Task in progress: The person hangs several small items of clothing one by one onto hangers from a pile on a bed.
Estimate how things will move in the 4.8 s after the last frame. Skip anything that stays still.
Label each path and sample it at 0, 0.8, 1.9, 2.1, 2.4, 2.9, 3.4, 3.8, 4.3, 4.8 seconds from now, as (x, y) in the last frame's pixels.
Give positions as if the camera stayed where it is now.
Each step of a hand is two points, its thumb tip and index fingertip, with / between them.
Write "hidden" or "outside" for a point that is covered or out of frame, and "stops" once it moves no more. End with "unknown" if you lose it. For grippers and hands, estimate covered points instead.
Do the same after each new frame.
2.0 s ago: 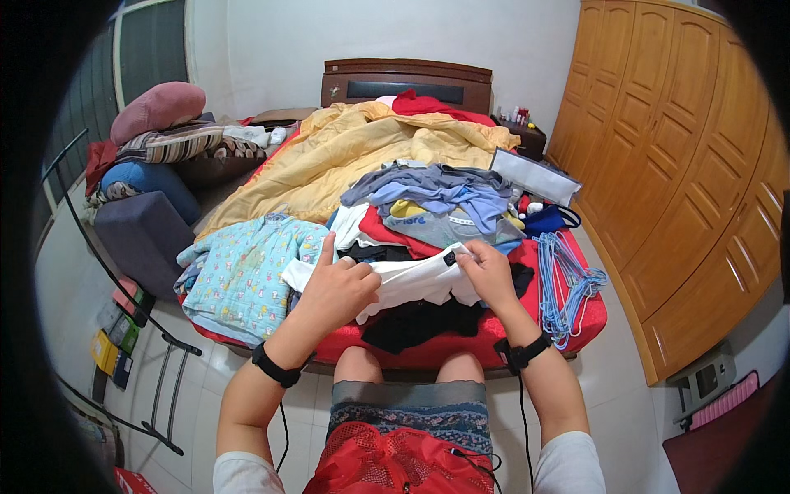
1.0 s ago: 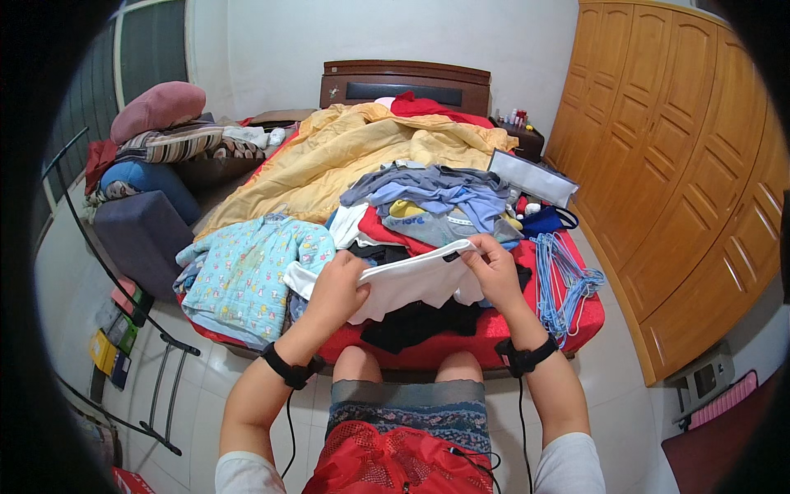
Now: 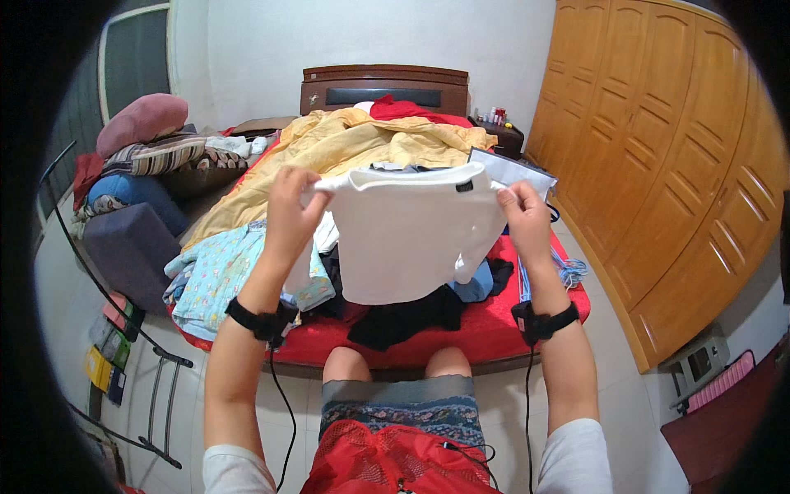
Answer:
white long-sleeved shirt: (407, 235) (433, 297) (420, 298) (423, 296) (420, 299) (421, 306) (426, 304) (427, 299) (426, 297) (421, 294)
dark wire hanger: hidden hidden (555, 241) (548, 205) (537, 245) (483, 309) (471, 312) (472, 308) (445, 286) (426, 271)
left hand: (325, 193)/(314, 183) (389, 282)/(384, 283) (383, 293)/(380, 293) (385, 294)/(379, 294) (380, 299)/(375, 299) (382, 305)/(378, 304) (387, 302)/(385, 300) (387, 300)/(385, 291) (410, 294)/(406, 284) (397, 282)/(396, 274)
right hand: (501, 191)/(507, 201) (546, 286)/(549, 284) (553, 270)/(554, 272) (552, 262)/(553, 258) (547, 268)/(537, 267) (519, 289)/(519, 296) (495, 295)/(493, 303) (493, 292)/(487, 299) (457, 298)/(462, 279) (434, 330)/(437, 312)

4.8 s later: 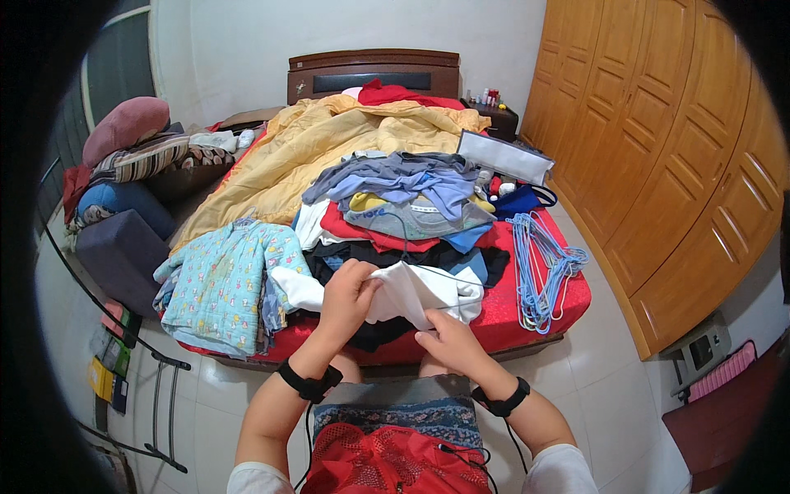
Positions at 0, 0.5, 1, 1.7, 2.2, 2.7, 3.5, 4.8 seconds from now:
white long-sleeved shirt: (405, 294) (407, 292) (406, 298) (398, 297) (357, 278) (269, 322) (224, 328) (219, 260)
dark wire hanger: (409, 269) (379, 262) (381, 267) (398, 259) (351, 216) (218, 239) (188, 252) hidden
left hand: (378, 283)/(376, 275) (346, 276)/(346, 268) (344, 277)/(346, 268) (334, 280)/(331, 266) (256, 272)/(256, 274) (170, 314)/(173, 315) (203, 384)/(200, 375) (363, 223)/(375, 199)
right hand: (421, 332)/(424, 312) (485, 307)/(486, 298) (485, 298)/(490, 270) (483, 284)/(477, 281) (453, 258)/(455, 245) (360, 247)/(349, 251) (279, 274)/(269, 278) (416, 246)/(415, 203)

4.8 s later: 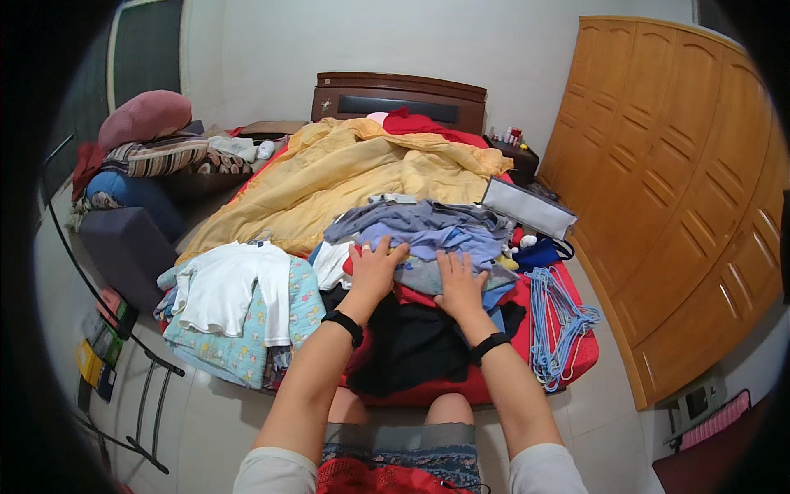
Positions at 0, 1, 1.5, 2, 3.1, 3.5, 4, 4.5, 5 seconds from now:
gray-blue giraffe-print shirt: (413, 217) (379, 313) (413, 301) (421, 301) (356, 305) (323, 293) (298, 313) (297, 323) (284, 323)
lavender shirt with blue lettering: (438, 242) (418, 328) (412, 340) (416, 340) (417, 343) (403, 322) (417, 305) (438, 301) (478, 274)
pile of mixed clothes: (420, 259) (417, 284) (421, 288) (424, 287) (437, 261) stops
left hand: (388, 270)/(403, 247) (395, 373)/(394, 346) (400, 319)/(397, 278) (398, 297)/(396, 284) (290, 275)/(293, 287) (227, 268)/(232, 274) (197, 282)/(202, 281) (201, 288)/(206, 290) (187, 296)/(193, 304)
right hand: (438, 298)/(443, 255) (439, 331)/(421, 295) (441, 334)/(423, 304) (443, 330)/(424, 313) (438, 325)/(449, 286) (444, 306)/(449, 260) (469, 271)/(471, 237) (376, 341)/(371, 312) (318, 273)/(317, 267)

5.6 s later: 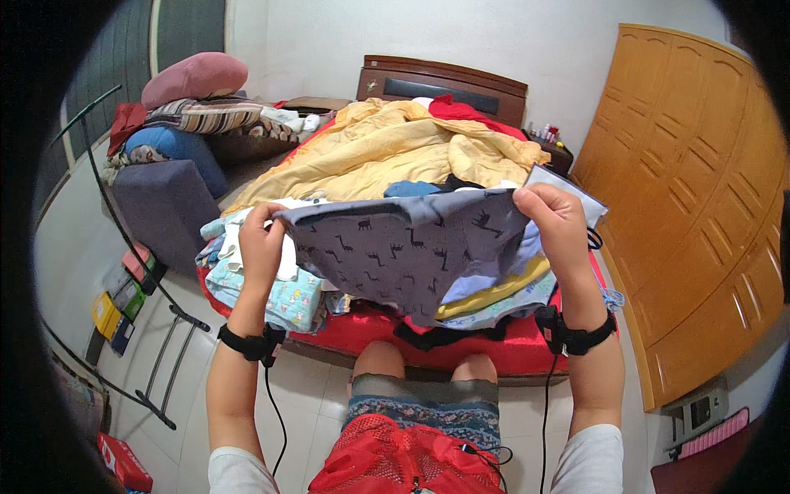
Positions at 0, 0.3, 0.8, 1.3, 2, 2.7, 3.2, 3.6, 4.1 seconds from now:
gray-blue giraffe-print shirt: (395, 251) (444, 292) (468, 291) (482, 294) (485, 294) (481, 296) (470, 302) stops
light blue hanger: hidden hidden hidden hidden (585, 296) (599, 229) (544, 303) (540, 288) (533, 289)
left hand: (281, 217)/(283, 212) (352, 197)/(353, 207) (444, 222)/(438, 234) (448, 239)/(447, 246) (449, 245)/(449, 252) (439, 248)/(439, 251) (433, 254)/(434, 254) stops
right hand: (517, 195)/(514, 209) (576, 231)/(568, 246) (558, 268)/(551, 265) (590, 318)/(598, 317) (593, 318)/(596, 320) (587, 294)/(590, 291) (581, 296)/(581, 284) (578, 285)/(573, 291) (568, 281)/(563, 286)

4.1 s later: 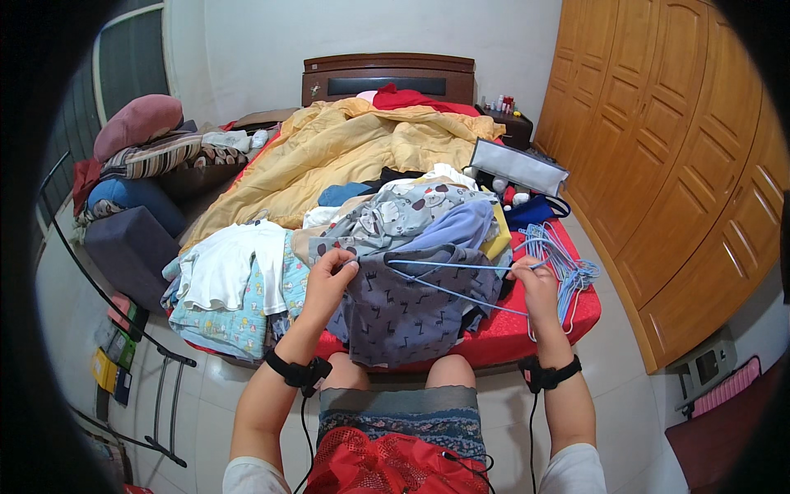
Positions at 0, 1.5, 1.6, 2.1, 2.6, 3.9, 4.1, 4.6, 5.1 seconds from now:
gray-blue giraffe-print shirt: (401, 308) (394, 315) (395, 316) (385, 319) (393, 313) (392, 315) (397, 314) (390, 300) (324, 297)
light blue hanger: (475, 283) (420, 256) (412, 255) (410, 267) (385, 256) (385, 258) (388, 258) (399, 234) (309, 226)
left hand: (355, 266)/(355, 262) (396, 266)/(394, 257) (390, 265)/(392, 254) (381, 263)/(383, 251) (351, 258)/(352, 248) (356, 266)/(353, 259) (351, 271)/(349, 261) (301, 266)/(300, 267) (216, 283)/(218, 289)
right hand: (515, 267)/(511, 274) (435, 267)/(441, 254) (439, 277)/(442, 264) (404, 301)/(404, 298) (447, 326)/(453, 317) (441, 290)/(447, 288) (445, 283)/(448, 281) (459, 264)/(460, 262) (429, 250)/(427, 255)

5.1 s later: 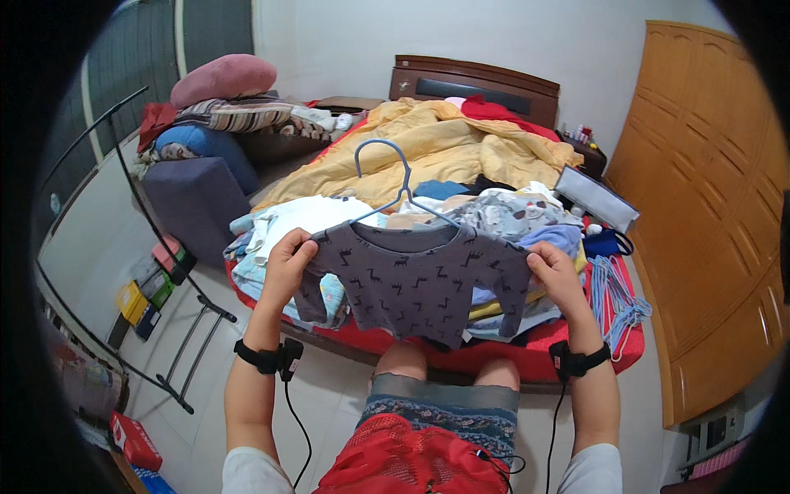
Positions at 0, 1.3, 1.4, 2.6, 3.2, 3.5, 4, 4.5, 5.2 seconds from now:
gray-blue giraffe-print shirt: (407, 282) (310, 237) stops
light blue hanger: (402, 212) (340, 199) stops
lavender shirt with blue lettering: (552, 241) (552, 241) (552, 241) (507, 282) (486, 286) (479, 286) stops
left hand: (315, 243)/(314, 250) (248, 282)/(234, 268) (270, 288)/(251, 266) (450, 297)/(452, 293) (484, 316)/(476, 288) (473, 297)/(466, 280) (403, 268)/(406, 262) (417, 278)/(417, 266) (401, 266)/(399, 258)
right hand: (528, 256)/(524, 260) (405, 196)/(405, 197) (411, 204)/(417, 200) (551, 276)/(568, 267) (526, 273)/(512, 254) (503, 295)/(491, 256) (554, 257)/(550, 271) (563, 266)/(561, 268) (555, 285)/(548, 271)

